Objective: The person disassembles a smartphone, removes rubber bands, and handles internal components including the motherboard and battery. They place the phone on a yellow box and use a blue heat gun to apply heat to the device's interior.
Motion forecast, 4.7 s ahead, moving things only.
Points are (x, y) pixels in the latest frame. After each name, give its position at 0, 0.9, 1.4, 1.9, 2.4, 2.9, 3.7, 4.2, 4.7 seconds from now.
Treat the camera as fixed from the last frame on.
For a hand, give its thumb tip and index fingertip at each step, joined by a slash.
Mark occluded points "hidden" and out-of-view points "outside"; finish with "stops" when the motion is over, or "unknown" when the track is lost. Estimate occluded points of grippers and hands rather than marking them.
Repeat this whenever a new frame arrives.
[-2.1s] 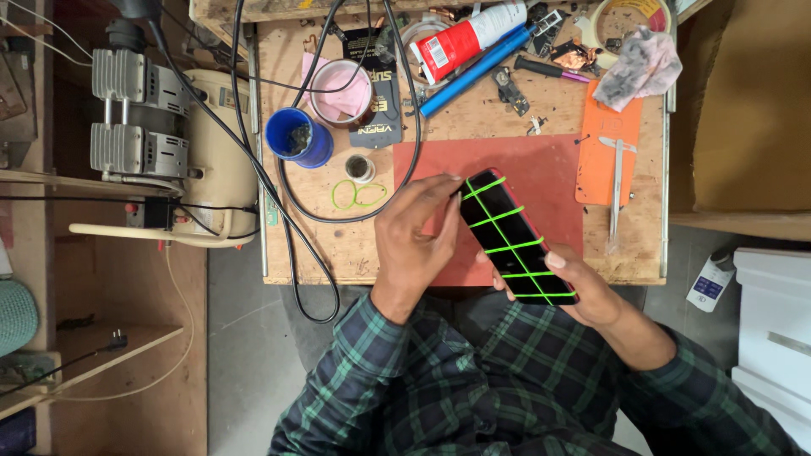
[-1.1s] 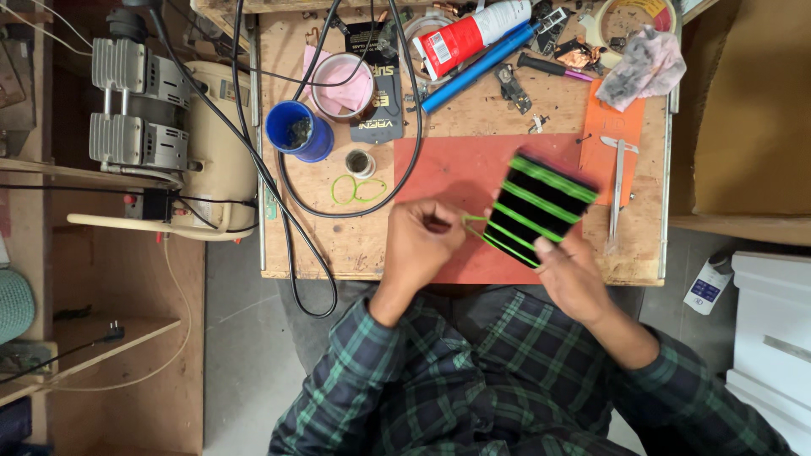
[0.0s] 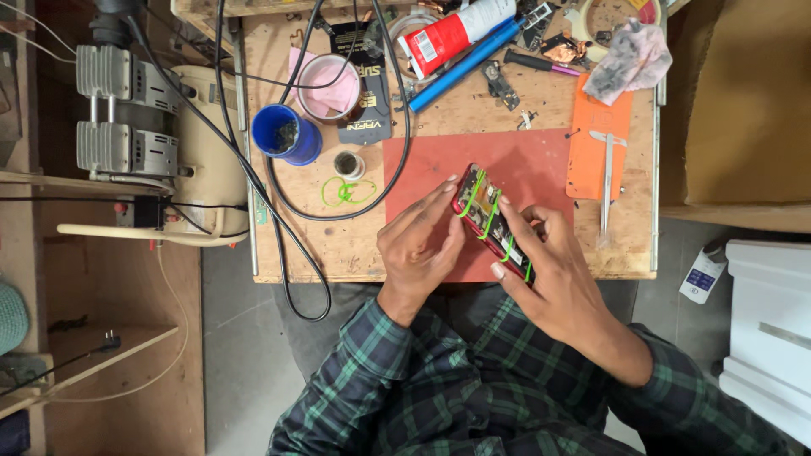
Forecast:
red smartphone: (494, 224) (492, 243) (496, 254) (482, 247) (496, 238) (515, 210) (528, 204) (559, 204) (529, 208)
green rubber band: (471, 194) (470, 203) (471, 192) (430, 185) (366, 186) (348, 189) hidden hidden hidden
green rubber band: (490, 217) (483, 228) (478, 227) (469, 235) (484, 215) (508, 184) (537, 179) (574, 172) (544, 177)
green rubber band: (508, 250) (502, 264) (493, 258) (491, 264) (500, 244) (513, 218) (521, 211) (554, 200) (528, 206)
green rubber band: (527, 272) (505, 281) (494, 286) (499, 277) (504, 267) (518, 249) (506, 240) (536, 228) (512, 234)
green rubber band: hidden hidden (515, 309) (521, 300) (526, 291) (522, 273) (514, 282) (403, 233) hidden
left hand: (455, 214)/(451, 181) (451, 207)/(450, 188) (461, 198)/(456, 193) (423, 183)/(421, 183) (361, 198)/(357, 191) (404, 227)/(406, 213) (507, 288)/(498, 278) (394, 243)/(400, 242) (443, 247)/(442, 233)
right hand: (497, 270)/(506, 200) (497, 287)/(491, 217) (503, 283)/(483, 271) (497, 287)/(488, 280) (513, 267)/(485, 249) (557, 222)/(494, 217) (544, 237)/(510, 208) (581, 223)/(541, 188) (552, 231)/(511, 201)

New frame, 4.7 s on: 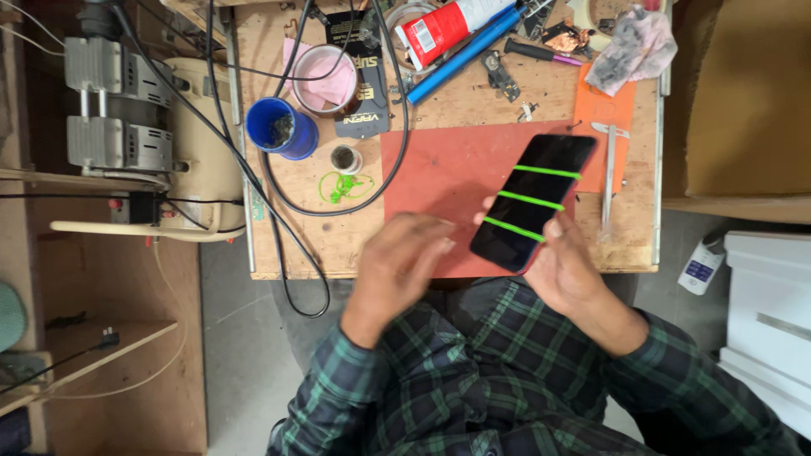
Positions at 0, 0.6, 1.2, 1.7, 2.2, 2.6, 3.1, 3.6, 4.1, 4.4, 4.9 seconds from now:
red smartphone: (532, 203) (532, 223) (558, 210) (545, 213) (517, 226) (501, 245) (498, 247) (505, 249) (535, 219) (561, 199) (558, 196)
green rubber band: (547, 171) (540, 202) (580, 185) (555, 183) (520, 204) (502, 222) (499, 217) (513, 222) (549, 199) (590, 182) (577, 177)
green rubber band: (531, 200) (519, 228) (555, 207) (539, 215) (515, 236) (493, 257) (495, 250) (500, 258) (507, 263) (507, 250) (342, 192)
green rubber band: (514, 229) (510, 265) (399, 226) (317, 197) (310, 192) stops
left hand: (445, 242)/(444, 229) (491, 271)/(494, 255) (493, 276)/(480, 270) (344, 202)/(334, 185) (499, 246)/(505, 228) (488, 247)/(489, 237) (491, 249)/(489, 237) (472, 268)/(473, 267) (489, 276)/(472, 274) (499, 279)/(485, 283) (344, 201)/(330, 199)
right hand: (555, 226)/(513, 196) (527, 255)/(514, 202) (567, 220)/(540, 191) (546, 239)/(528, 195) (502, 266)/(518, 193) (506, 248)/(497, 219) (513, 243)/(491, 235) (522, 242)/(510, 228) (552, 218)/(547, 204) (580, 210)/(577, 204) (576, 201)/(571, 184)

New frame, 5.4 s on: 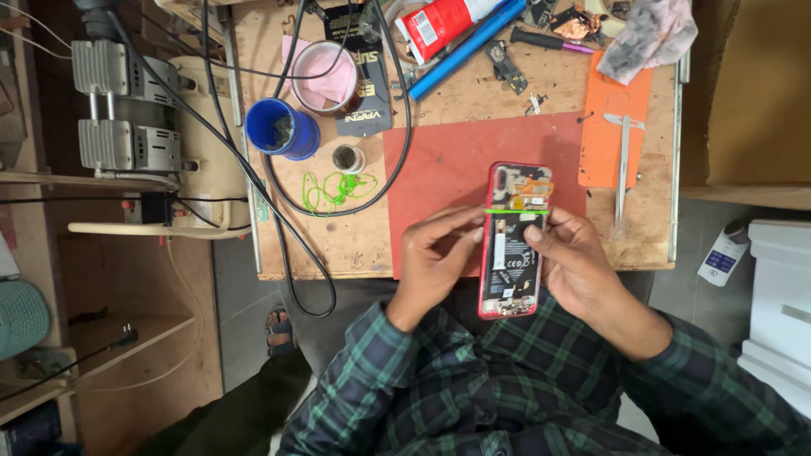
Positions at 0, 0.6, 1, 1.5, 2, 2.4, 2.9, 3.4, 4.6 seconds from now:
red smartphone: (514, 241) (510, 261) (510, 258) (528, 249) (526, 243) (521, 261) (506, 247) (514, 241) (496, 255)
green rubber band: (516, 212) (509, 230) (508, 233) (525, 227) (524, 230) (515, 250) (497, 229) (512, 225) (503, 264)
left hand: (476, 232)/(483, 211) (491, 233)/(494, 225) (503, 239)/(491, 232) (525, 282)/(508, 246) (522, 262)/(502, 251) (505, 269)/(494, 256) (485, 239)/(475, 244) (494, 244)/(488, 250) (500, 256)/(503, 200)
right hand: (532, 231)/(521, 213) (525, 244)/(510, 238) (529, 240)/(514, 231) (537, 224)/(526, 201) (554, 220)/(531, 212) (539, 229)/(526, 220) (494, 273)/(508, 187) (498, 266)/(524, 179) (485, 302)/(510, 218)

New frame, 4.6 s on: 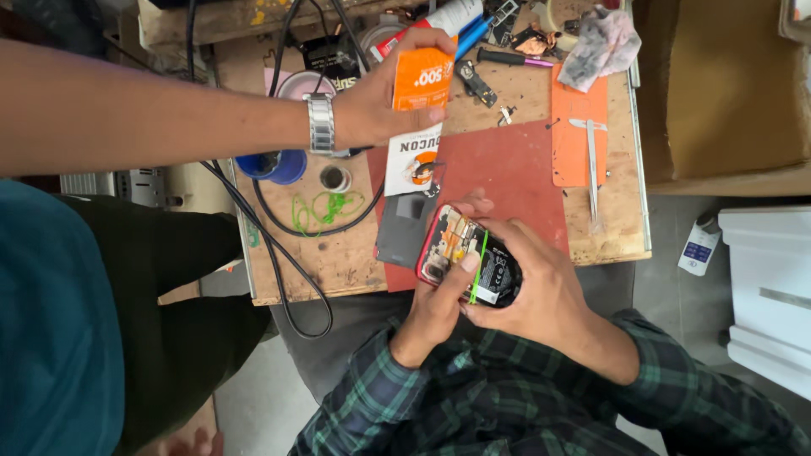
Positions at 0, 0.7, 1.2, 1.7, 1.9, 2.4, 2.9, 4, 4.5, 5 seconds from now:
red smartphone: (471, 258) (446, 294) (443, 298) (383, 289) (376, 289) (310, 279) (442, 281) (540, 227) (484, 241) (454, 259)
green rubber band: (479, 266) (445, 295) (446, 298) (447, 302) (485, 312) (508, 306) hidden hidden hidden hidden
dark gray phone back cover: (408, 222) (408, 222) (408, 222) (408, 222) (408, 222) (408, 222) (408, 222) (407, 192) stops
left hand: (474, 257)/(472, 207) (408, 266)/(433, 229) (424, 262)/(450, 231) (334, 267)/(362, 228) (327, 264)/(358, 225) (260, 284)/(253, 238) (426, 271)/(421, 229) (417, 231)/(390, 196) (476, 242)/(469, 197) (430, 252)/(434, 210)
right hand: (467, 304)/(481, 223) (476, 328)/(481, 266) (487, 305)/(470, 284) (497, 349)/(493, 347) (520, 312)/(519, 309) (516, 302)/(513, 297) (495, 332)/(494, 256) (537, 265)/(543, 210) (527, 286)/(526, 179) outside

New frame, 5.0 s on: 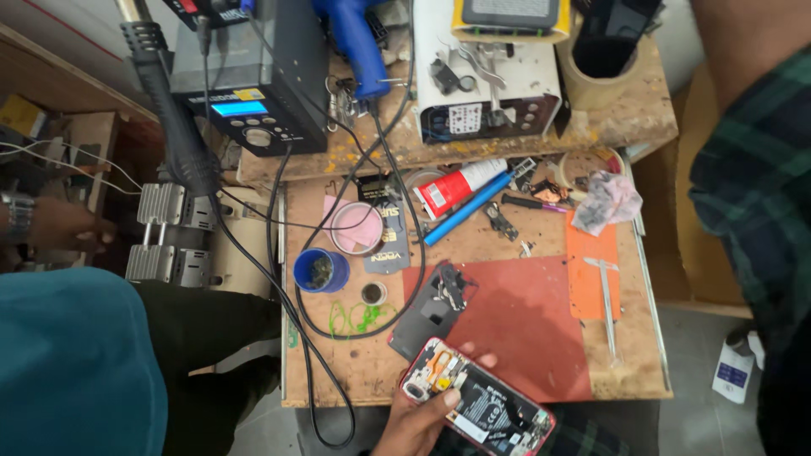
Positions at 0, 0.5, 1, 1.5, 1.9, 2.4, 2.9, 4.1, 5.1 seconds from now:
red smartphone: (479, 402) (469, 403) (358, 417) (465, 424) (463, 423) (488, 386) (498, 389) (499, 379) (499, 379)
dark gray phone back cover: (431, 314) (431, 314) (431, 314) (431, 314) (431, 314) (431, 314) (431, 314) (419, 330) (466, 327)
flat yellow box: hidden hidden (550, 347) (508, 378) stops
small black speaker module: (450, 286) (450, 286) (450, 286) (450, 286) (450, 286) (450, 286) (450, 286) (453, 286) (519, 306)
left hand: (458, 394)/(461, 348) (445, 396)/(453, 353) (326, 425)/(336, 363) (454, 412)/(461, 363) (453, 410)/(460, 366) (471, 395)/(465, 356) (468, 432)/(446, 370) (419, 387)/(390, 356) (439, 345)/(433, 307)
right hand: (518, 153)/(514, 114) (512, 151)/(500, 126) (575, 331)/(552, 311) (511, 361)/(507, 355) (594, 309)/(579, 301) (522, 435)/(519, 370) (533, 434)/(522, 355) (447, 322)/(467, 317) (533, 324)/(534, 315)

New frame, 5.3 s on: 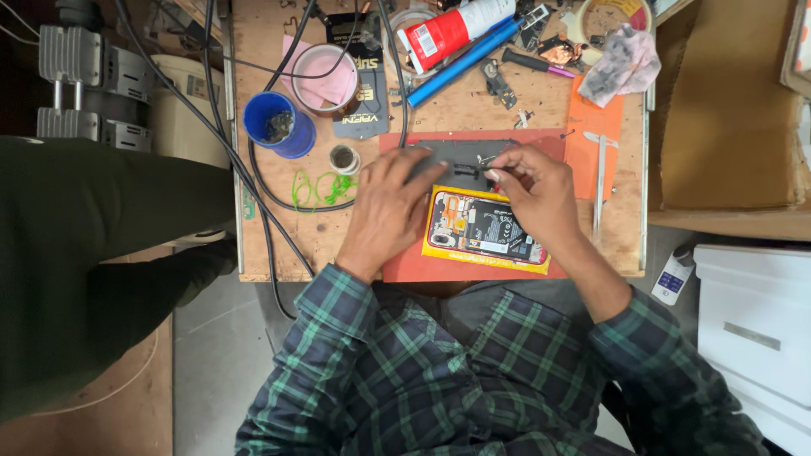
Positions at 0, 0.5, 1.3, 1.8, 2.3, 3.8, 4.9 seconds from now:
small black speaker module: (476, 170) (469, 169) (457, 172) (467, 181) (477, 186) (599, 429) (571, 245)
left hand: (424, 202)/(439, 166) (438, 193)/(432, 162) (456, 179)/(453, 159) (469, 199)/(464, 168) (467, 199)/(462, 175) unknown
right hand: (495, 172)/(497, 167) (484, 175)/(487, 165) (492, 177)/(495, 169) (502, 186)/(499, 175) (501, 191)/(505, 170) (613, 429)/(613, 397) (569, 243)/(572, 218)

